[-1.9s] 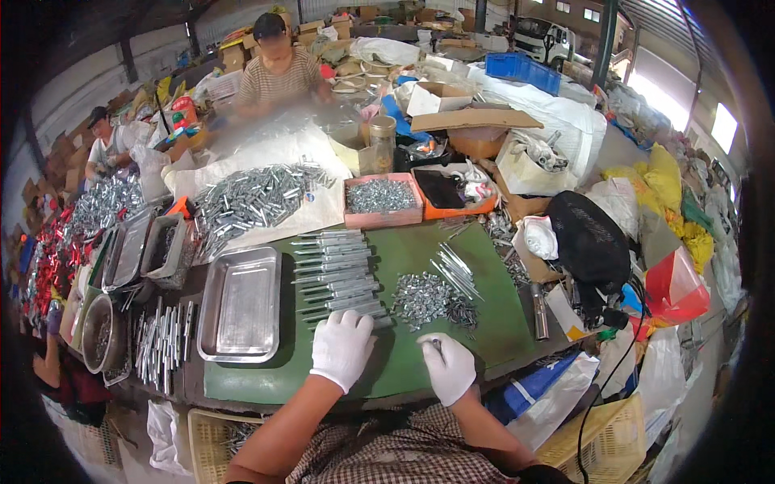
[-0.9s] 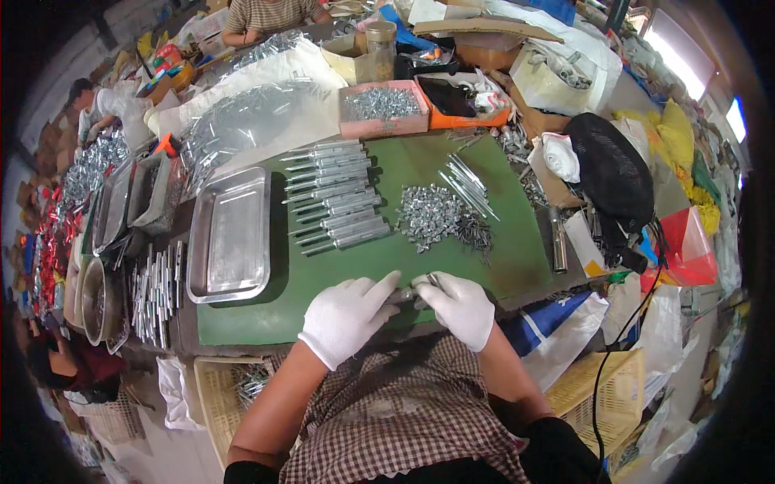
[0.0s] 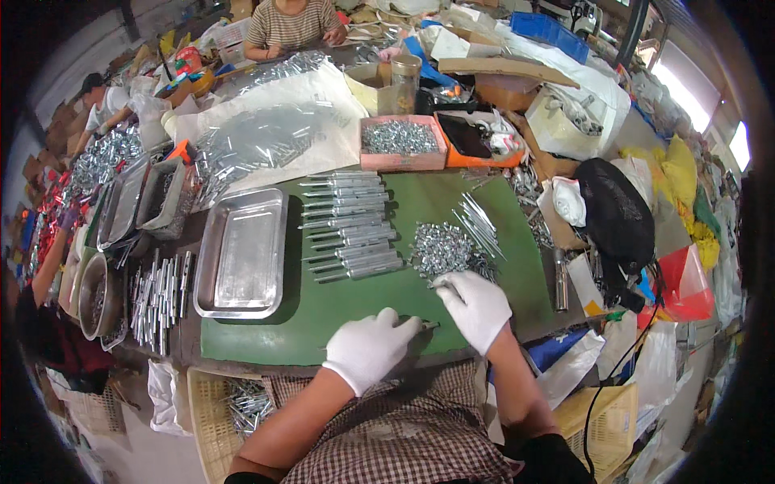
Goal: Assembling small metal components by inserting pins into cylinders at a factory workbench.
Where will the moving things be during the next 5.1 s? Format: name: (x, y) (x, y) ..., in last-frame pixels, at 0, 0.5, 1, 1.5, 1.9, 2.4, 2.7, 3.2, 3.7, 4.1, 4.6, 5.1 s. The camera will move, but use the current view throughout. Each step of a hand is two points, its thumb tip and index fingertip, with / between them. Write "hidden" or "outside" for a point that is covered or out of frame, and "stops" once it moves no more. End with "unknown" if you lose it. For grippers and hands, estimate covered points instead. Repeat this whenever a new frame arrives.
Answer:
silver metal cylinder with rod: (406, 329) (413, 324) (420, 329) (419, 325) (423, 325) (421, 325) (422, 323) (423, 325) (424, 324) (422, 325) (425, 322) (421, 329)
small dark metal hand tool: (451, 288) (424, 244) (409, 248) (473, 234) (463, 236) (456, 264) (449, 321) (457, 283) (450, 287) (446, 326) (446, 321) (463, 309)
right hand: (442, 291)/(439, 286) (425, 250)/(425, 243) (407, 255)/(410, 248) (464, 237)/(465, 231) (459, 240)/(458, 233) (444, 268)/(447, 256) (436, 326)/(440, 315) (445, 287)/(449, 279) (444, 290)/(448, 282) (436, 328)/(439, 320) (434, 326)/(443, 319) (478, 288)/(459, 309)

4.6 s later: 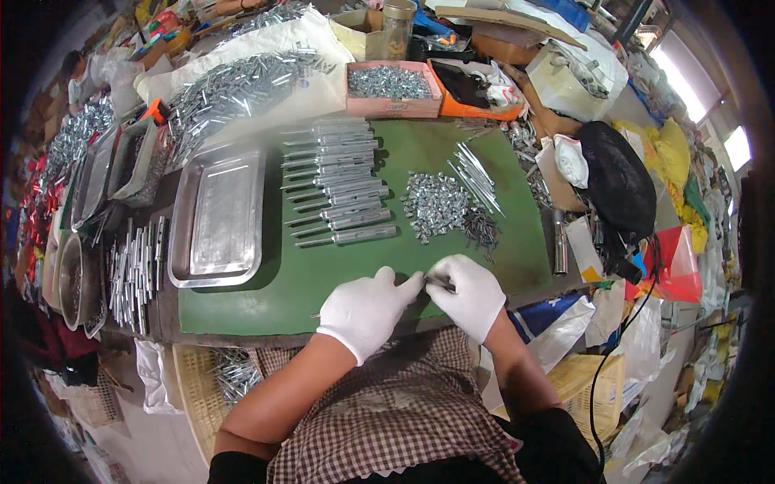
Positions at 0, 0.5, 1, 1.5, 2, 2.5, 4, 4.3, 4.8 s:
silver metal cylinder with rod: (355, 236) (355, 236) (355, 236) (355, 236) (367, 235) (375, 261) (392, 289) (382, 284) (378, 269)
small dark metal hand tool: (441, 282) (461, 269) (454, 268) (463, 283) (462, 262) (455, 267) (448, 279) (467, 262) (444, 282)
short silver inner cylinder: hidden hidden hidden hidden hidden hidden (422, 281) (440, 268) (445, 261)
left hand: (396, 301)/(412, 280) (396, 305)/(414, 282) (410, 293)/(411, 274) (222, 387)/(200, 372) (370, 247)/(366, 228) (369, 272)/(367, 254) (385, 299)/(400, 256) (372, 293)/(381, 261) (371, 281)/(372, 267)
right hand: (428, 287)/(437, 280) (477, 246)/(456, 269) (462, 246)/(447, 268) (470, 257)/(452, 247) (448, 264)/(435, 260) (446, 273)/(431, 259) (430, 288)/(425, 275) (457, 268)/(455, 258) (433, 288)/(427, 272)

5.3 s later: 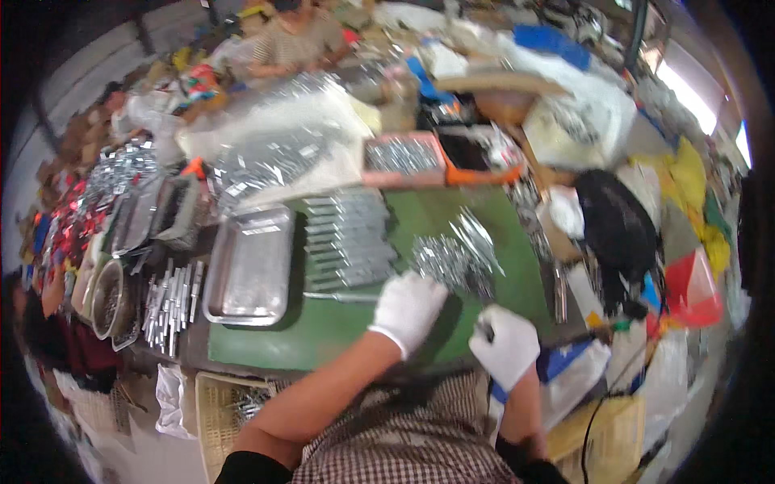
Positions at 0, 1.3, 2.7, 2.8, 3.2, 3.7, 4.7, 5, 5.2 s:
small dark metal hand tool: (486, 330) (478, 329) hidden hidden (435, 318) (451, 317) (456, 342) stops
left hand: (431, 304)/(430, 297) (429, 358)/(427, 349) (420, 354)/(426, 342) (421, 352)/(426, 342) (422, 353)/(421, 347) (431, 350)/(429, 343) stops
right hand: (477, 333)/(483, 324) (483, 338)/(473, 321) (467, 346)/(457, 336) (463, 346)/(455, 335) (430, 325)/(437, 316) (450, 324)/(451, 313) (449, 344)/(451, 338) stops

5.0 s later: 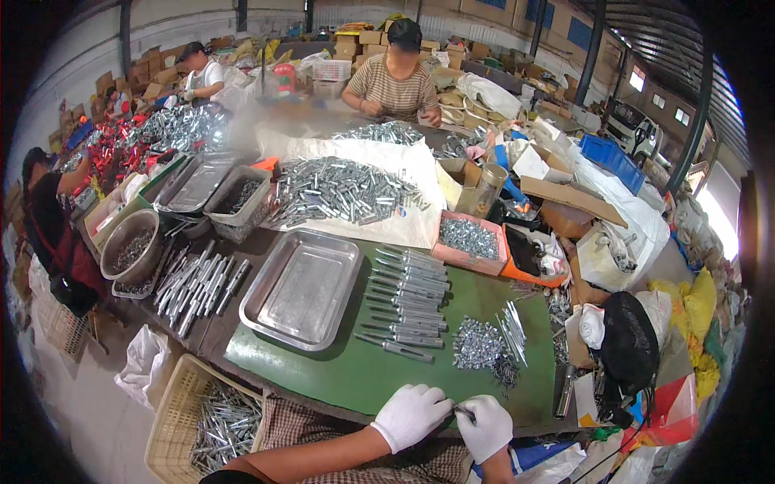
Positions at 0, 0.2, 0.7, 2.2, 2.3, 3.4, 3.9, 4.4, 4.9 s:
silver metal cylinder with rod: (403, 351) (403, 351) (403, 351) (403, 351) (403, 351) (443, 402) (442, 411) (447, 411) (448, 412)
small dark metal hand tool: (467, 414) (469, 413) (470, 411) (460, 413) (459, 413) (540, 377) (501, 404) (507, 399) (509, 404)
short silver inner cylinder: (453, 409) (453, 408) (453, 407) (446, 411) (447, 409) (539, 369) (490, 403) (497, 399) (498, 404)
thin metal rod: hidden hidden hidden hidden hidden (489, 390) (468, 406) (472, 406) (475, 407)
left hand: (444, 415)/(445, 407) (443, 415)/(445, 407) (443, 414)/(444, 407) (437, 409)/(439, 402) (431, 404)/(433, 398) (439, 416)/(443, 390) (438, 419)/(440, 407) stops
right hand: (459, 414)/(464, 409) (461, 412)/(465, 408) (461, 412)/(467, 407) (461, 416)/(458, 405) (460, 418)/(456, 404) (529, 384)/(542, 344) (475, 409)/(497, 382) stops

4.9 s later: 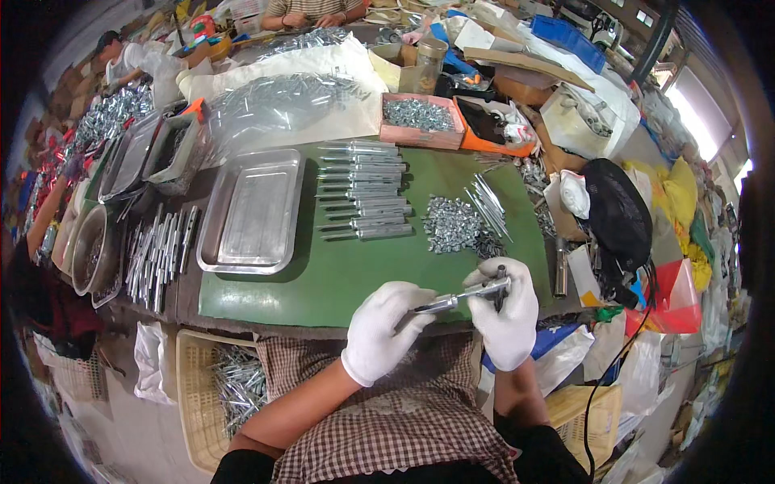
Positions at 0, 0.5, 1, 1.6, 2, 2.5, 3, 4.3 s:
silver metal cylinder with rod: (434, 306) (435, 307) (433, 309) (440, 307) (390, 279) (417, 298) (422, 295) (428, 296)
small dark metal hand tool: (500, 287) (491, 292) (476, 297) (466, 313) (467, 296) (455, 292) (480, 235) (485, 261)
short silver inner cylinder: (488, 288) (479, 292) (460, 296) hidden hidden hidden hidden hidden
left hand: (430, 319)/(427, 298) (430, 320)/(429, 299) (432, 319)/(428, 299) (433, 331)/(424, 281) (398, 294)/(394, 267) (407, 306)/(419, 284) (409, 308)/(421, 293) (417, 306)/(422, 292)
right hand: (469, 299)/(485, 265) (463, 301)/(477, 270) (443, 321)/(444, 289) (430, 320)/(434, 296) (454, 298)/(446, 282) (442, 294)/(442, 292) (478, 236)/(478, 230) (477, 265)/(481, 260)

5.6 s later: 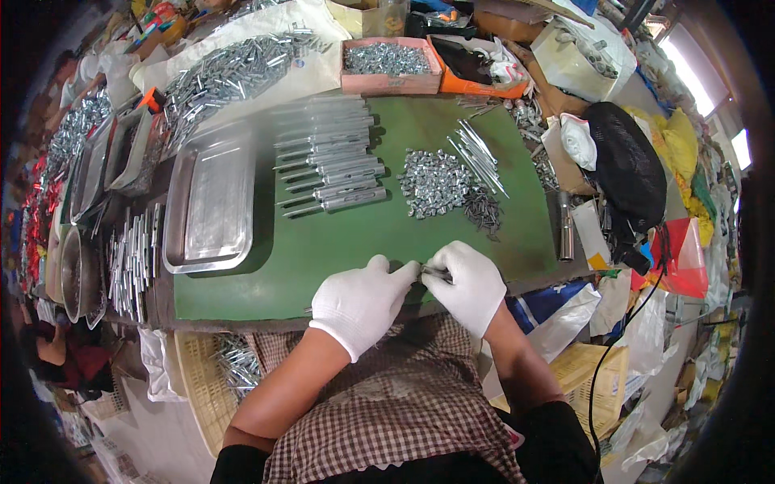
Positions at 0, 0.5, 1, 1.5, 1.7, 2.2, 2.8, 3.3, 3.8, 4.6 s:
silver metal cylinder with rod: (345, 202) (345, 202) (345, 202) (345, 202) (345, 202) (351, 226) (390, 280) (405, 278) stops
small dark metal hand tool: (440, 275) (470, 235) (461, 258) (485, 255) (476, 260) (471, 249) (431, 267) (466, 213) (455, 205) (462, 235)
left hand: (403, 287)/(410, 269) (394, 288)/(409, 266) (409, 284)/(406, 262) (235, 368)/(228, 353) (317, 282)/(320, 258) (346, 232)/(343, 217) (384, 290)/(391, 263) (386, 289)/(399, 272) (394, 285)/(404, 266) (394, 286)/(401, 267)
right hand: (426, 276)/(434, 271) (488, 210)/(462, 245) (481, 226)/(450, 266) (491, 233)/(468, 223) (482, 235)/(461, 226) (459, 253)/(440, 241) (416, 267)/(416, 267) (454, 219)/(455, 211) (447, 212)/(449, 201) (447, 236)/(452, 225)

